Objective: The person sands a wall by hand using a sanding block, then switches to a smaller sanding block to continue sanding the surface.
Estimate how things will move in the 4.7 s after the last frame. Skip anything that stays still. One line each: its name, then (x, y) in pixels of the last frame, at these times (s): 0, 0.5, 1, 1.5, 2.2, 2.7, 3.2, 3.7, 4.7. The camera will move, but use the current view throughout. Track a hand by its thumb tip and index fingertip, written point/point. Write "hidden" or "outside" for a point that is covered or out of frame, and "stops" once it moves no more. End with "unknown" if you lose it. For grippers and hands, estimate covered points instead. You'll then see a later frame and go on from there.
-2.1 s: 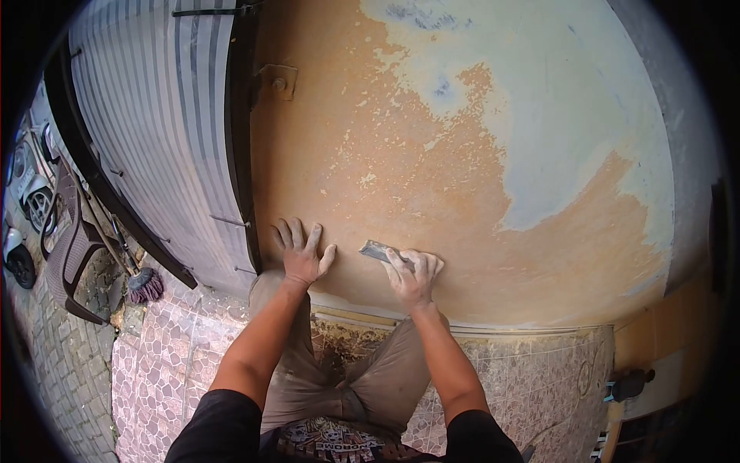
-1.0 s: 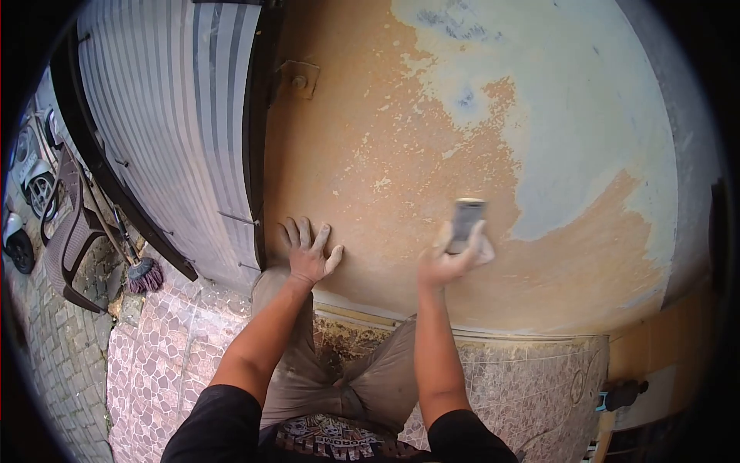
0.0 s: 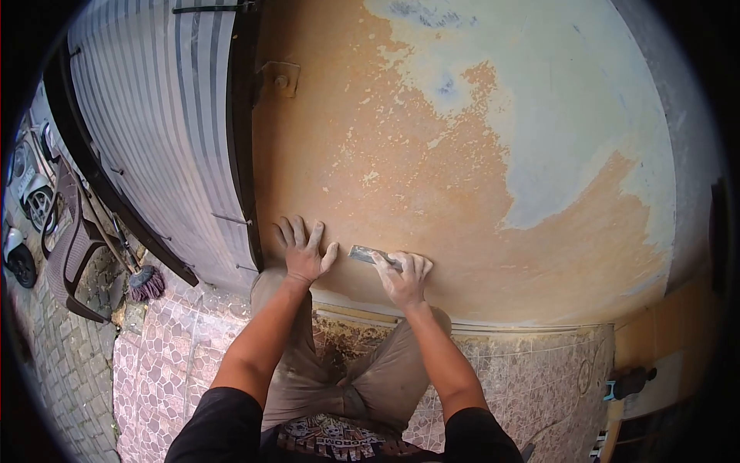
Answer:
wooden sanding block wrapped in gray sandpaper: (386, 258) (429, 243) (475, 238) (496, 226) (443, 239) (493, 227) (497, 222) (417, 239) (385, 267)
right hand: (377, 268)/(377, 254) (420, 243)/(440, 231) (435, 233)/(465, 227) (465, 224)/(502, 223) (428, 236)/(455, 229) (463, 224)/(496, 224) (476, 215)/(511, 220) (418, 241)/(446, 236) (374, 273)/(397, 253)

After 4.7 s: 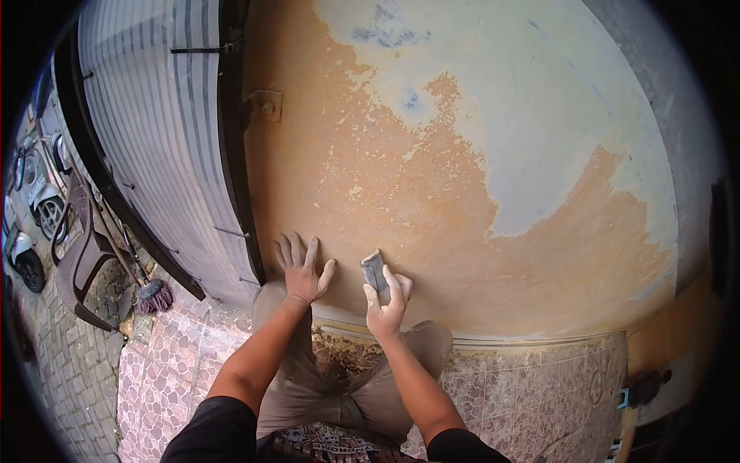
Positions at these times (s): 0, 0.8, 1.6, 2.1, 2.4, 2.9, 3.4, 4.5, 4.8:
wooden sanding block wrapped in gray sandpaper: (378, 279) (379, 331) (359, 235) (337, 215) (342, 223) (328, 184) (338, 196) (366, 228) (321, 189)
left hand: (330, 262)/(313, 237) (371, 311)/(375, 294) (367, 244)/(394, 234) (354, 227)/(372, 213) (355, 230)/(378, 225) (345, 178)/(326, 156) (357, 202)/(363, 184) (379, 233)/(398, 225) (347, 193)/(334, 170)
right hand: (368, 285)/(389, 265) (388, 321)/(370, 325) (382, 312)/(365, 307) (421, 268)/(445, 253) (414, 277)/(435, 267) (414, 278)/(437, 268) (431, 266)/(458, 255) (489, 152)/(497, 118) (495, 154)/(503, 123)

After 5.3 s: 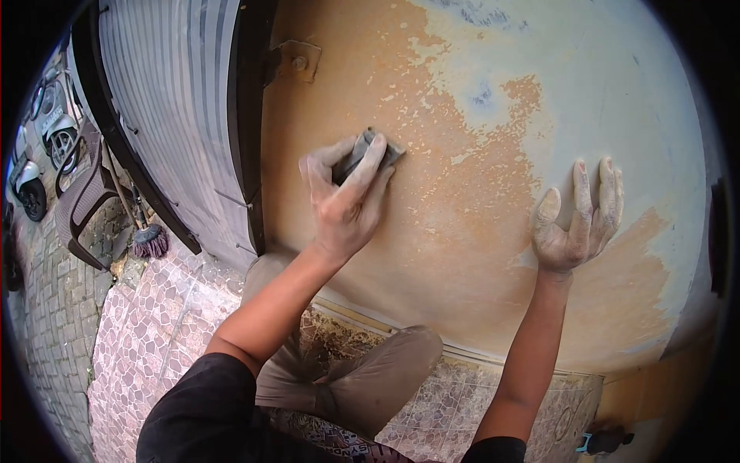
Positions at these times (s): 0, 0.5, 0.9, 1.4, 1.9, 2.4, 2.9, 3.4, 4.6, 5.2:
wooden sanding block wrapped in gray sandpaper: (360, 161) (371, 157) (369, 222) (403, 213) (412, 183) (415, 142) (410, 92) (408, 124) (433, 131) (384, 272)
left hand: (386, 177)/(388, 147) (384, 178)/(402, 148) (373, 236)/(401, 224) (406, 230)/(439, 223) (414, 204)/(445, 186) (427, 165)/(449, 136) (431, 109)/(441, 68) (431, 138)/(433, 103) (440, 156)/(477, 134) (376, 258)/(388, 234)
right hand: (558, 188)/(576, 161) (562, 190)/(579, 165) (558, 193)/(572, 170) (554, 199)/(568, 179) (550, 201)/(563, 182) (549, 203)/(565, 185) (545, 206)/(557, 191) (543, 208)/(558, 194) (535, 214)/(550, 200) (422, 273)/(434, 245)

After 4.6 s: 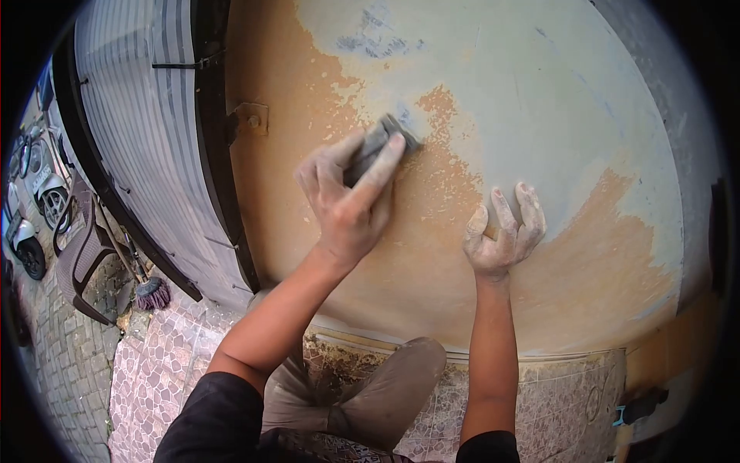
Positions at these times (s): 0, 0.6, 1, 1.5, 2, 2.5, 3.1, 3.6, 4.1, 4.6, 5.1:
wooden sanding block wrapped in gray sandpaper: (371, 155) (358, 286) (336, 331) (406, 327) (504, 234) (431, 238) (449, 237) (468, 251) (425, 242) (386, 233) (419, 220)
left hand: (384, 176)/(407, 149) (347, 274)/(357, 253) (323, 309)/(335, 309) (325, 270)/(294, 236) (320, 277)/(293, 242) (319, 275)/(292, 243) (320, 280)/(292, 245) (321, 283)/(291, 245) (325, 286)/(292, 246) stops
right hand: (488, 206)/(498, 190) (391, 281)/(399, 255) (364, 317)/(343, 294) (428, 313)/(422, 290) (505, 216)/(543, 215) (406, 225)/(451, 219) (419, 226)/(463, 222) (449, 238)/(489, 242) (405, 231)/(446, 227) (362, 229)/(397, 218) (392, 214)/(441, 209)

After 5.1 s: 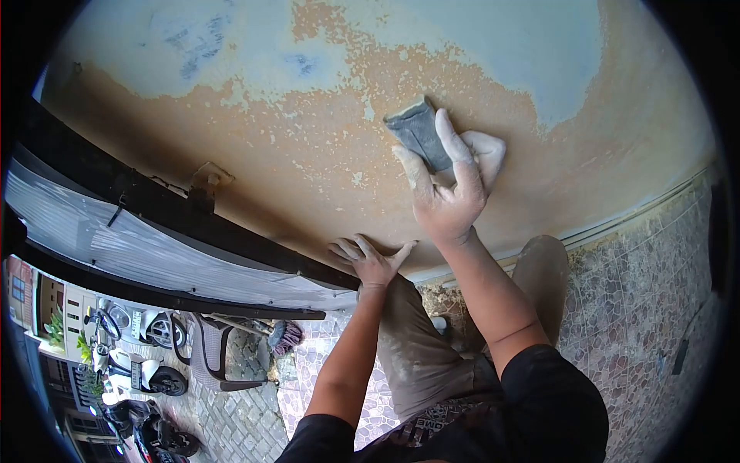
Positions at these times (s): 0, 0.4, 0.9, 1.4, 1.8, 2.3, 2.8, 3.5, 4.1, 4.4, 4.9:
wooden sanding block wrapped in gray sandpaper: (429, 141) (427, 180) (471, 153) (469, 168) (415, 178) (415, 169) (433, 189) (432, 200) (435, 227) (459, 198) (450, 208)
right hand: (400, 153)/(440, 114) (401, 191)/(423, 160) (444, 153)/(496, 128) (439, 169)/(478, 144) (399, 191)/(406, 162) (394, 177)/(419, 144) (418, 197)/(435, 172) (411, 207)/(426, 189) (419, 239)/(419, 223) (438, 197)/(464, 181) (433, 213)/(440, 201)

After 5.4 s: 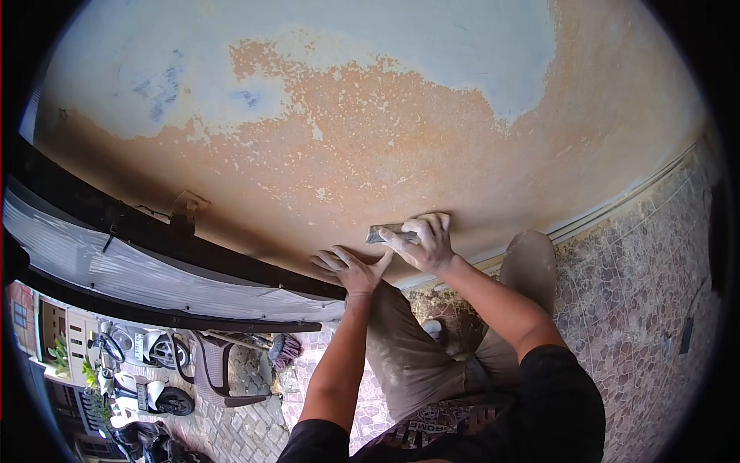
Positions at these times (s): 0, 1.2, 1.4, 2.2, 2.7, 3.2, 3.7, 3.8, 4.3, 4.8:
wooden sanding block wrapped in gray sandpaper: (404, 231) (431, 183) (401, 222) (400, 232) (406, 218) (399, 224) (425, 191) (491, 133) (477, 147) (444, 158)
right hand: (391, 240)/(388, 225) (408, 182)/(435, 163) (385, 234)/(381, 219) (387, 240)/(386, 225) (396, 232)/(386, 218) (386, 234)/(381, 218) (406, 201)/(413, 179) (465, 135)/(505, 114) (451, 147)/(490, 130) (414, 161)/(448, 135)

